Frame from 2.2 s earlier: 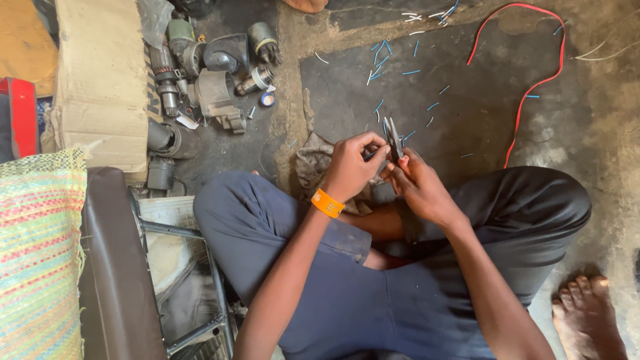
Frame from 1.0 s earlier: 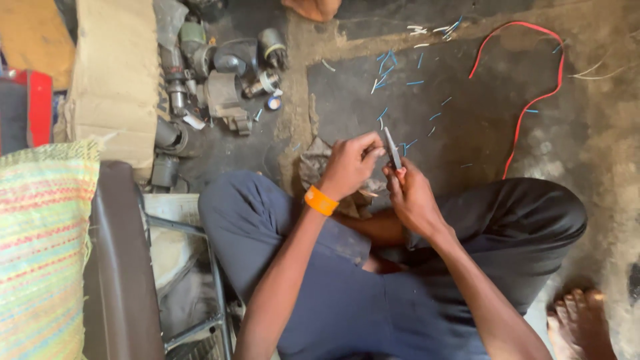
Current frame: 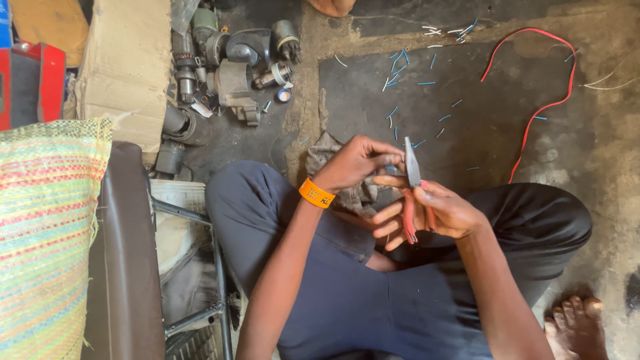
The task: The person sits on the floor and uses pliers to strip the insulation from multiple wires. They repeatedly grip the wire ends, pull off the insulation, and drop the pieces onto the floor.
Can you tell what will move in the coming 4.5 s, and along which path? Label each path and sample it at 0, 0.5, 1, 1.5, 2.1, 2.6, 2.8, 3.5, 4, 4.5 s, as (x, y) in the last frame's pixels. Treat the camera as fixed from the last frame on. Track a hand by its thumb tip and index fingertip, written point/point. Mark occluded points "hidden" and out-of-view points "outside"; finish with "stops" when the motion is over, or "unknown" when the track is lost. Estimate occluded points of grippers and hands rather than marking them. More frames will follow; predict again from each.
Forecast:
red-handled needle-nose pliers: (413, 182) (508, 143) (442, 151) (508, 141) (552, 137) (526, 121) (462, 129) (581, 124) (584, 122) (566, 107)
stripped copper wire: (385, 185) (393, 185) (403, 159) (446, 137) (480, 130) (443, 135) (405, 164) (448, 139) (437, 134) (502, 93)
left hand: (395, 158)/(406, 156) (391, 154)/(396, 154) (398, 162)/(399, 162) (380, 152)/(383, 152) (336, 113)/(336, 115) (343, 117)/(347, 108) (408, 160)/(411, 149) (372, 157)/(373, 158) (350, 147)/(351, 148) (262, 94)/(269, 96)
right hand: (420, 188)/(384, 187) (486, 144)/(476, 152) (407, 161)/(412, 156) (474, 142)/(485, 139) (537, 145)/(541, 150) (477, 144)/(486, 135) (431, 150)/(442, 139) (530, 134)/(553, 132) (533, 133)/(556, 132) (516, 114)/(536, 116)

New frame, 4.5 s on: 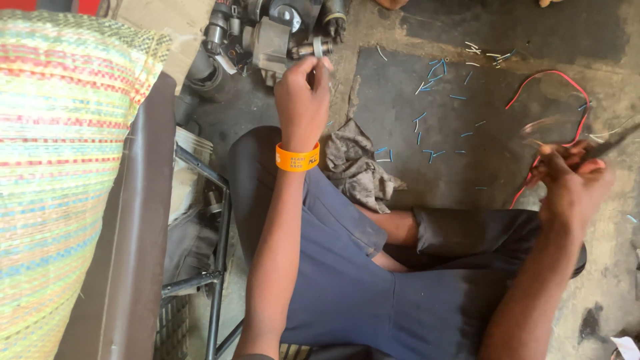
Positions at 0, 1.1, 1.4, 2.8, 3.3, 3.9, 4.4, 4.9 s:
red-handled needle-nose pliers: (594, 154) (460, 142) (445, 158) (463, 164) (465, 161) (488, 158) (473, 157) (454, 164)
stripped copper wire: (540, 128) hidden hidden hidden (349, 137) stops
blue insulated copper wire: hidden (385, 96) (411, 129) (404, 129) (417, 143) (457, 145) (449, 163) (430, 131)
left hand: (321, 66)/(325, 71) (375, 90)/(379, 97) (405, 129)/(407, 122) (405, 125)/(405, 121) (415, 134)/(414, 133) (436, 163)/(438, 178) (446, 173)/(448, 171) (429, 134)/(432, 134)
right hand: (545, 150)/(564, 156) (446, 155)/(442, 134) (441, 177)/(433, 158) (455, 176)/(449, 171) (441, 176)/(450, 172) (464, 167)/(469, 160) (460, 168)/(459, 166) (447, 178)/(444, 165)

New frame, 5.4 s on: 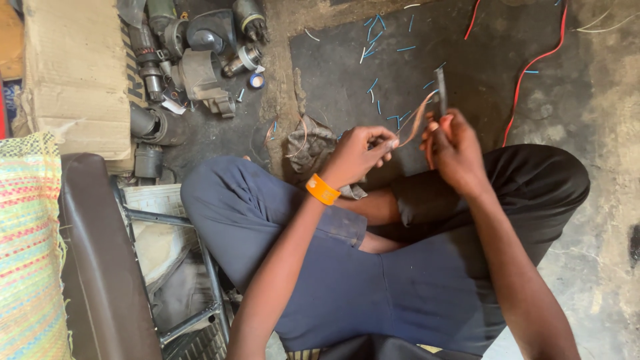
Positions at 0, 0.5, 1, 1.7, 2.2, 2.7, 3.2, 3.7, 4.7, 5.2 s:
red-handled needle-nose pliers: (443, 112) (464, 99) (431, 118) (402, 155) (391, 160) stops
blue insulated copper wire: (408, 135) (405, 118) (347, 104) (369, 103) (376, 152) (381, 142) (401, 146) (388, 160) (398, 153) (386, 164)
left hand: (396, 143)/(397, 145) (379, 142)/(383, 155) (346, 116)/(356, 122) (352, 119)/(355, 115) (368, 150)/(371, 146) (367, 126)/(367, 120) (375, 145)/(379, 142) (378, 160)/(381, 156) (372, 139)/(358, 135) (384, 165)/(378, 168)
right hand: (430, 123)/(426, 121) (465, 104)/(461, 107) (430, 125)/(423, 128) (400, 161)/(396, 149) (385, 156)/(384, 145) (408, 165)/(401, 177) (448, 175)/(453, 158) (408, 170)/(402, 160) (468, 187)/(469, 195) (398, 171)/(394, 154)

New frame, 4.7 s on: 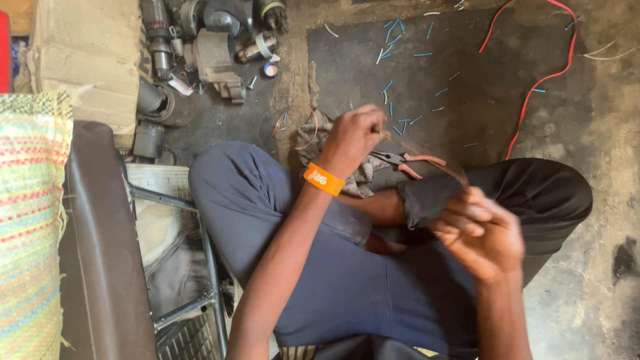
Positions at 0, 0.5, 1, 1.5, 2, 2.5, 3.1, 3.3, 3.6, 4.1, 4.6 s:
red-handled needle-nose pliers: (399, 161) (399, 161) (399, 161) (399, 161) (399, 161) (399, 161) (399, 161) (404, 161) (400, 161) (433, 127) (423, 136)
blue insulated copper wire: (415, 152) (400, 162) (409, 171) (414, 160) (378, 124) (367, 91) (373, 109) (390, 93) (393, 102) (357, 91) (362, 100)
left hand: (388, 136)/(374, 130) (397, 163)/(389, 166) (386, 171)/(393, 169) (384, 142)/(384, 137) (381, 120)/(374, 115) (375, 111)/(385, 111) (381, 119)/(379, 124) (380, 117)/(383, 122) (369, 111)/(373, 109) (363, 98)/(363, 95) (360, 95)/(364, 101)
right hand: (483, 192)/(484, 200) (413, 170)/(412, 152) (441, 182)/(434, 174) (448, 178)/(438, 189) (523, 188)/(513, 187) (543, 167)/(568, 160) (457, 197)/(472, 174) (404, 168)/(423, 146) (403, 165)/(417, 147) (434, 143)/(417, 140) (427, 144)/(409, 147)

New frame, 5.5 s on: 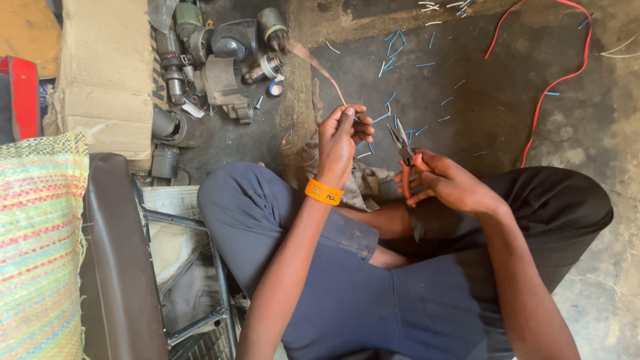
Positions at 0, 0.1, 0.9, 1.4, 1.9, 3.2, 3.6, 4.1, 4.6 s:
red-handled needle-nose pliers: (407, 155) (405, 152) (411, 137) (410, 132) (407, 132) (404, 137) (404, 137) (406, 144) (408, 146)
blue insulated copper wire: (343, 100) (347, 100) (377, 126) (396, 128) (395, 128) (394, 130) (393, 135) (395, 144) (397, 147)
left hand: (350, 110)/(364, 112) (354, 110)/(368, 113) (390, 135)/(385, 125) (394, 133)/(397, 131) (394, 132)/(394, 128) (392, 133)/(393, 134) (391, 135)/(392, 135) (392, 143)/(393, 141) (392, 141)/(396, 142)
right hand: (415, 160)/(400, 170) (411, 161)/(397, 167) (410, 148)/(404, 149) (408, 152)/(406, 123) (410, 154)/(410, 122) (401, 153)/(393, 130) (405, 154)/(405, 125) (397, 160)/(403, 147) (402, 158)/(406, 150)

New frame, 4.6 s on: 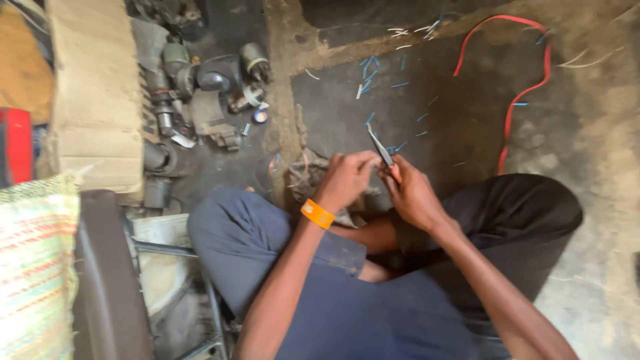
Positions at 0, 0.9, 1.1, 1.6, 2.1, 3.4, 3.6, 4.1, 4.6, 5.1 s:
red-handled needle-nose pliers: (389, 163) (386, 166) (386, 164) (389, 159) (386, 162) (402, 154) (402, 158) (404, 167) (385, 171) (385, 161)
blue insulated copper wire: (380, 164) (373, 156) (374, 159) (380, 156) (376, 157) (376, 149) (365, 145) (343, 138) (358, 146) (362, 148)
left hand: (374, 159)/(378, 160) (370, 157)/(374, 161) (372, 157)/(375, 162) (376, 158)/(380, 158) (371, 155)/(375, 162) (367, 143)/(373, 156) (365, 143)/(372, 153) (348, 139)/(350, 131) (362, 144)/(360, 144) (365, 144)/(338, 127)
right hand: (385, 175)/(389, 166) (384, 176)/(377, 178) (382, 176)/(376, 176) (381, 172)/(381, 175) (381, 176)/(379, 175) (397, 164)/(395, 171) (396, 165)/(389, 163) (408, 174)/(392, 172) (385, 182)/(377, 180) (381, 174)/(378, 167)

